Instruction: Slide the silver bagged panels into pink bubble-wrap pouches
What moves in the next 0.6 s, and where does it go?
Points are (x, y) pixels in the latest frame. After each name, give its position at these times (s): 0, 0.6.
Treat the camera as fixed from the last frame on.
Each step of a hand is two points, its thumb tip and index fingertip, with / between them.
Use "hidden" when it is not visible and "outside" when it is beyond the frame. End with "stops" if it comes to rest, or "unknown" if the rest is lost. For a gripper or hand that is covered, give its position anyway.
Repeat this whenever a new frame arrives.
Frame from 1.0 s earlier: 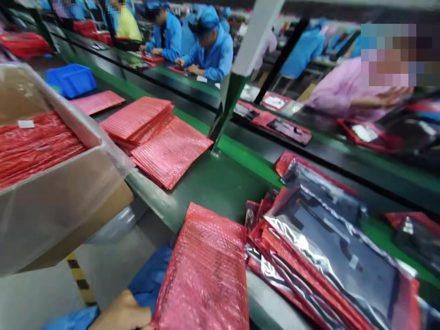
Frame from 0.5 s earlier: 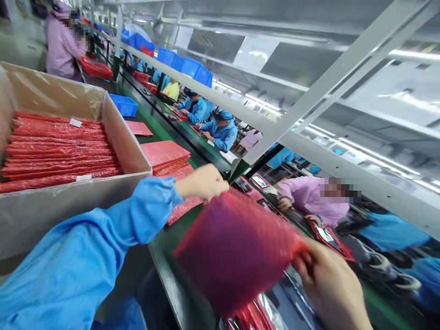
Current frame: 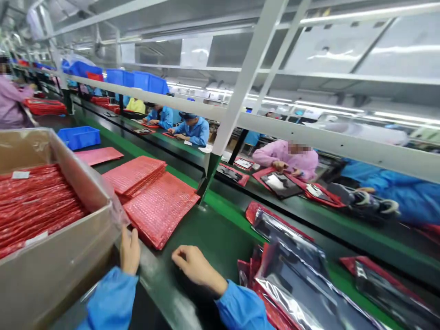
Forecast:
right hand: (174, 255)/(174, 262) (309, 236)/(312, 243)

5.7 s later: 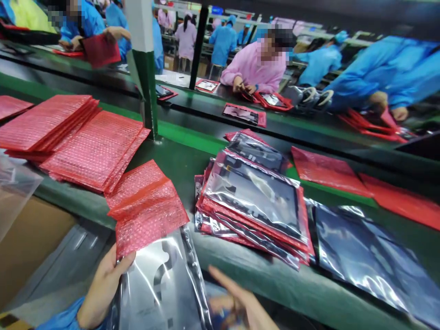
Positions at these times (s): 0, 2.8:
pink bubble-wrap pouch: (146, 207) (60, 143)
left hand: (140, 247)/(139, 236) outside/(25, 117)
right hand: (211, 315)/(201, 267) (77, 86)/(90, 86)

